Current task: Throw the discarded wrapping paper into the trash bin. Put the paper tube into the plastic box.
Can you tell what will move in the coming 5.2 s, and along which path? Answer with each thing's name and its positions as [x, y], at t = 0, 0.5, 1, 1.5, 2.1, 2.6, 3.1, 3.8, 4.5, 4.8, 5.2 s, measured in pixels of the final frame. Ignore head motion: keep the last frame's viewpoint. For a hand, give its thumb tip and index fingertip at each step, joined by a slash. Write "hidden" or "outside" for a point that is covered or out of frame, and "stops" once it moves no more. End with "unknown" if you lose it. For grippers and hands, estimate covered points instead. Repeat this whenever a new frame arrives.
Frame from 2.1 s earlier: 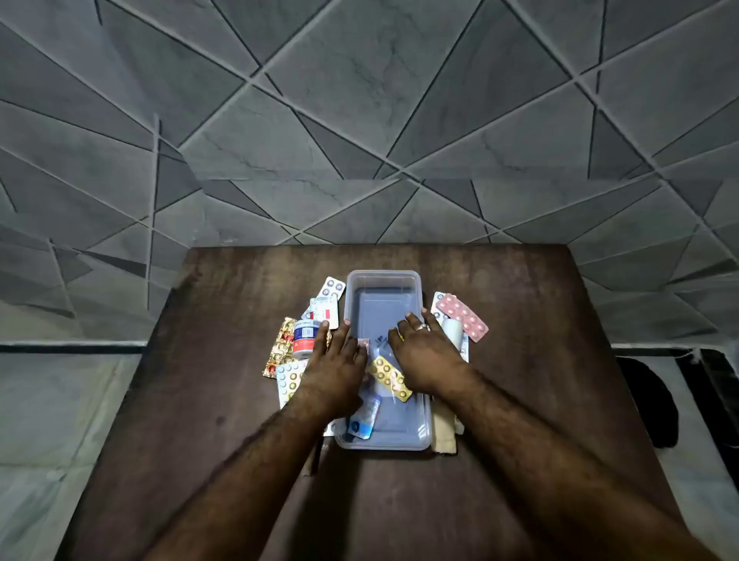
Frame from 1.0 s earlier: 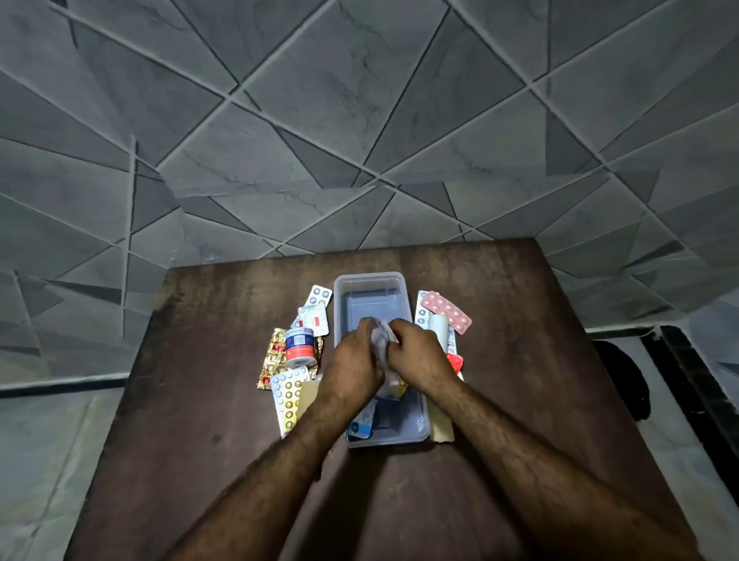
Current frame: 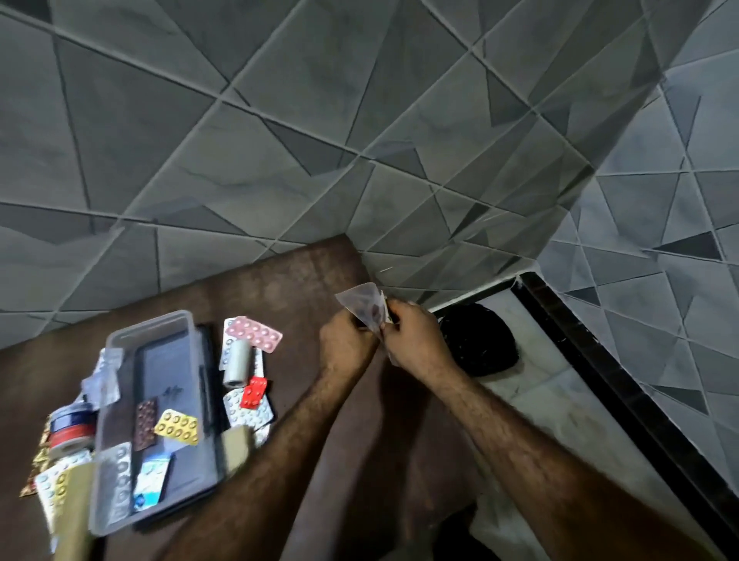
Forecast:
crumpled clear wrapping paper: [368, 307] [495, 260] [498, 294] [490, 313] [498, 310] hidden hidden hidden hidden hidden hidden
long brown paper tube: [76, 511] [76, 511] [76, 511] [76, 511] [76, 511] [76, 511] [76, 511] [76, 511] [76, 511] [76, 511] [77, 490]
left hand: [379, 317]/[374, 327] [503, 268]/[493, 274] [506, 302]/[502, 306] [489, 318]/[490, 320] [491, 298]/[488, 290] [509, 264]/[504, 246] [399, 264]/[390, 232] [61, 451]/[44, 409] [40, 517]/[48, 473] [76, 519]/[76, 504] [83, 526]/[76, 503]
right hand: [379, 314]/[377, 306] [500, 263]/[497, 268] [501, 296]/[506, 304] [492, 310]/[495, 315] [505, 293]/[505, 289] [522, 266]/[524, 255] [423, 271]/[428, 241] [80, 434]/[99, 387] [166, 440]/[169, 409] [216, 442]/[215, 418] [214, 461]/[225, 428]

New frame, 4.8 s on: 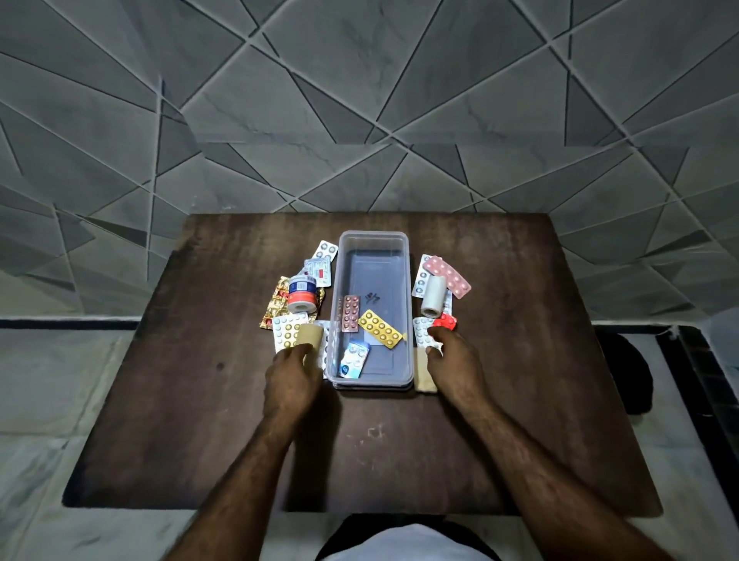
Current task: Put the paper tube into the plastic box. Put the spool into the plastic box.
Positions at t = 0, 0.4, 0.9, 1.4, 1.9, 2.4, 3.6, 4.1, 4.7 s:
long brown paper tube: [308, 341] [308, 340] [300, 341] [361, 321] [358, 335] stops
short brown paper tube: [424, 371] [423, 363] [436, 345] [381, 340] [383, 351] stops
red and blue tape spool: [301, 294] [301, 294] [301, 294] [301, 294] [305, 287] [302, 286] [372, 255] [359, 264] [359, 264]
white bandage roll: [434, 295] [434, 295] [434, 295] [434, 295] [430, 294] [428, 288] hidden [389, 267] [389, 267]
pink blister pack: [447, 276] [447, 276] [447, 276] [447, 276] [447, 276] [447, 276] [447, 276] [440, 272] [432, 266]
left hand: [317, 361]/[311, 350] [315, 368]/[310, 349] [313, 359]/[298, 339] [373, 329]/[352, 305] [314, 289]/[297, 279] [316, 290]/[285, 268] [373, 251]/[365, 248] [326, 231]/[320, 223] [323, 281]/[307, 265]
right hand: [432, 353]/[429, 333] [416, 367]/[422, 345] [422, 350]/[435, 326] [380, 317]/[395, 295] [429, 291]/[440, 283] [414, 290]/[441, 282] [387, 257]/[390, 245] [422, 245]/[423, 244] [436, 281]/[439, 265]

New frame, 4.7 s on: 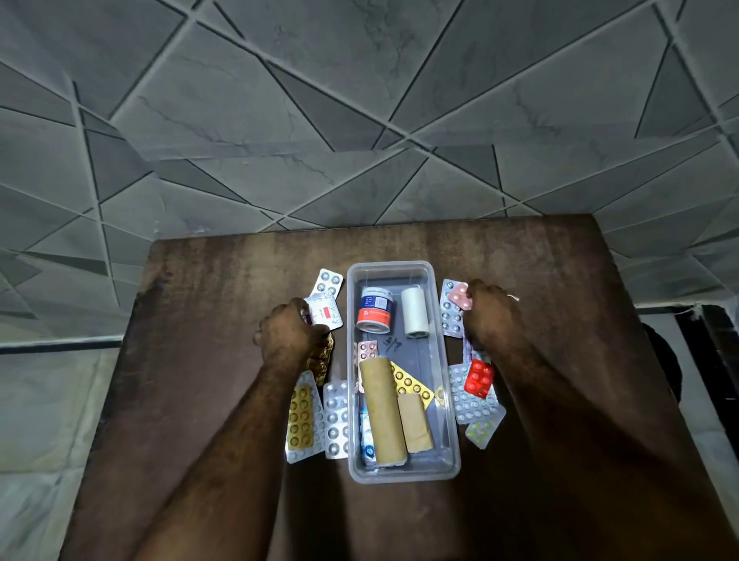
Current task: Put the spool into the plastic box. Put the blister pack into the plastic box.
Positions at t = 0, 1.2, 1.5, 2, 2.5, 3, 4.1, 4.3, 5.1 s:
small silver blister pack with red mark: [323, 311] [323, 298] [334, 303] [388, 354] stops
pink blister pack: [462, 296] [454, 298] [428, 325] [409, 354] stops
yellow blister pack: [300, 418] [300, 418] [300, 418] [300, 418] [300, 418] [302, 407] [275, 408] [286, 423] [386, 408]
red blister pack: [479, 378] [479, 378] [479, 378] [479, 378] [479, 378] [481, 377] [479, 377] [482, 375] [412, 393]
left hand: [330, 328]/[308, 306] [323, 298]/[312, 305] [336, 304]/[325, 313] [376, 343]/[366, 337] [310, 361]/[304, 354] [325, 419]/[306, 395] [293, 416]/[276, 396] [282, 400]/[276, 385] [390, 386]/[385, 371]
right hand: [470, 319]/[471, 297] [455, 283]/[459, 283] [434, 312]/[436, 304] [419, 339]/[422, 333] [475, 353]/[470, 347] [472, 396]/[477, 371] [483, 391]/[479, 367] [484, 382]/[483, 365] [427, 382]/[416, 369]

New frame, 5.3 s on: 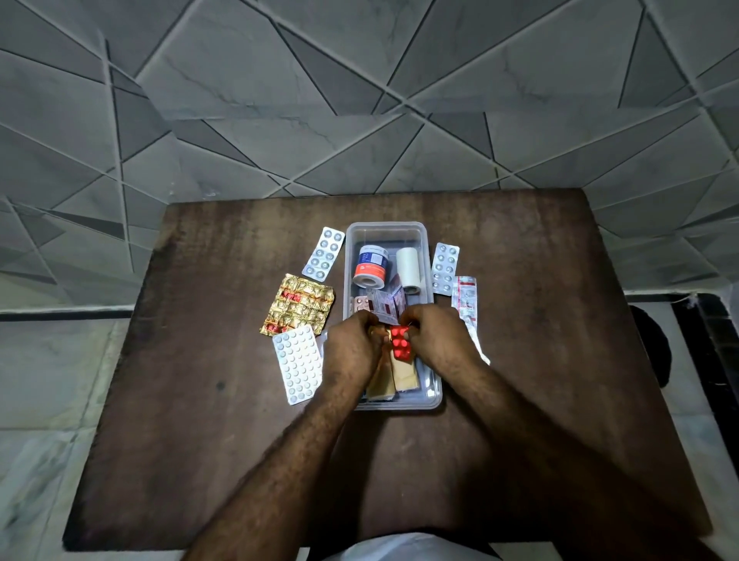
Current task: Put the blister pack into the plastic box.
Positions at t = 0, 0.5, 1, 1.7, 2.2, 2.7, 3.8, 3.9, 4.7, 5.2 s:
yellow blister pack: [378, 349] [367, 352] [357, 355] [357, 355] [357, 355] [357, 355] hidden hidden hidden hidden
large white blister pack: [298, 363] [298, 363] [298, 363] [309, 354] [301, 364] [310, 329] [380, 333] stops
white blister pack with small pills: [454, 345] [454, 345] [454, 345] [458, 337] [458, 339] [461, 296] [391, 289] [391, 289] [393, 300] [393, 300]
left hand: [376, 327]/[378, 319] [370, 322]/[370, 301] [306, 326]/[303, 308] [316, 364]/[281, 344] [293, 355]/[260, 344] [307, 301]/[300, 294] [385, 295]/[375, 290] [383, 301]/[375, 293] [351, 279]/[347, 274] [313, 305]/[295, 298]
right hand: [408, 327]/[398, 317] [412, 323]/[405, 310] [457, 325]/[453, 315] [448, 358]/[464, 343] [469, 347]/[486, 333] [465, 293]/[470, 280] [394, 306]/[393, 295] [394, 307]/[392, 295] [415, 289]/[416, 275] [456, 301]/[462, 299]

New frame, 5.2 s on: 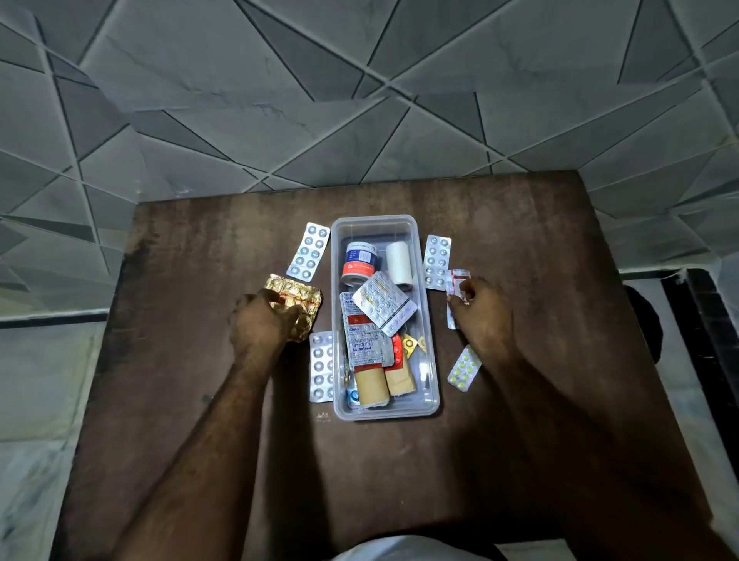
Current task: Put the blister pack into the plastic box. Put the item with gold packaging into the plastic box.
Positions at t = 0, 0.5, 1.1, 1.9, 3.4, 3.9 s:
gold foil tablet strip: [292, 304] [293, 302] [290, 305] [348, 255] [368, 269] [368, 269]
silver tablet strip with red stripe: [457, 295] [457, 289] [455, 280] [392, 246] [400, 272] [400, 272]
silver-blue blister pack: [436, 261] [436, 261] [436, 261] [436, 261] [428, 237] [430, 247]
left hand: [299, 308]/[280, 301] [312, 317]/[278, 302] [264, 301]/[263, 296] [330, 259]/[323, 250] [298, 249]/[295, 249] [321, 274]/[297, 256]
right hand: [451, 298]/[456, 295] [439, 310]/[466, 295] [434, 294]/[463, 277] [382, 270]/[403, 248] [425, 246]/[429, 238] [422, 263]/[445, 264]

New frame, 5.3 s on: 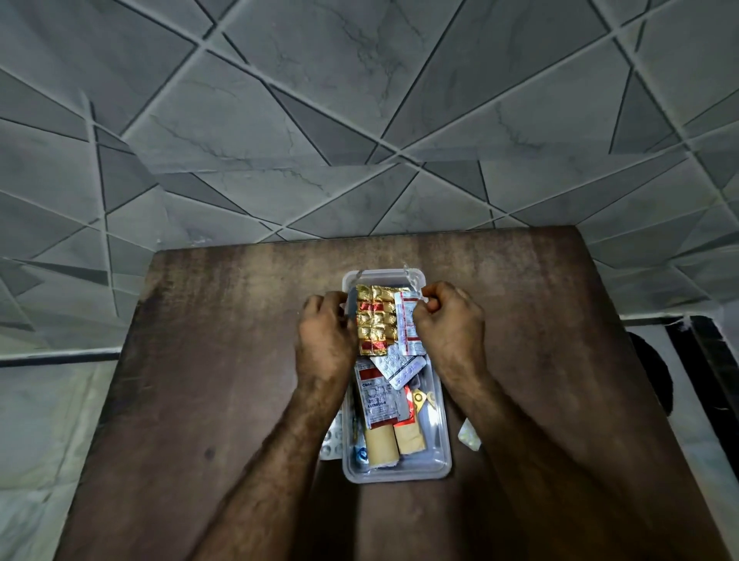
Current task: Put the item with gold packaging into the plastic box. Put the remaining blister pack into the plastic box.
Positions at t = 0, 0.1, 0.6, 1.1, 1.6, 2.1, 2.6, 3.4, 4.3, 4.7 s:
silver ten-pill blister pack: [352, 291] [360, 286] [367, 292] [375, 297] [370, 307] stops
silver-blue blister pack: [413, 285] [407, 287] [399, 292] [400, 294] [402, 306] stops
silver blister pack with large pills: [333, 440] [333, 440] [333, 440] [333, 440] [333, 440] [333, 440] [331, 417] [312, 409] [379, 401] [378, 417]
small blister pack with yellow pills: [469, 435] [469, 435] [469, 435] [469, 435] [469, 435] [469, 435] [473, 421] [466, 392] [418, 398] [398, 400]
left hand: [346, 318]/[345, 298] [353, 318]/[352, 296] [368, 341]/[366, 301] [376, 344]/[375, 321] [359, 331]/[348, 313] [322, 397]/[303, 383] [340, 420]/[312, 410] [305, 401]/[303, 395] [399, 416]/[395, 391] [369, 398]/[365, 385]
right hand: [423, 303]/[423, 292] [414, 305]/[415, 293] [396, 322]/[397, 307] [391, 333]/[392, 320] [415, 323]/[414, 303] [463, 385]/[474, 366] [457, 430]/[484, 400] [464, 370]/[472, 361] [403, 398]/[403, 382] [406, 395]/[401, 383]

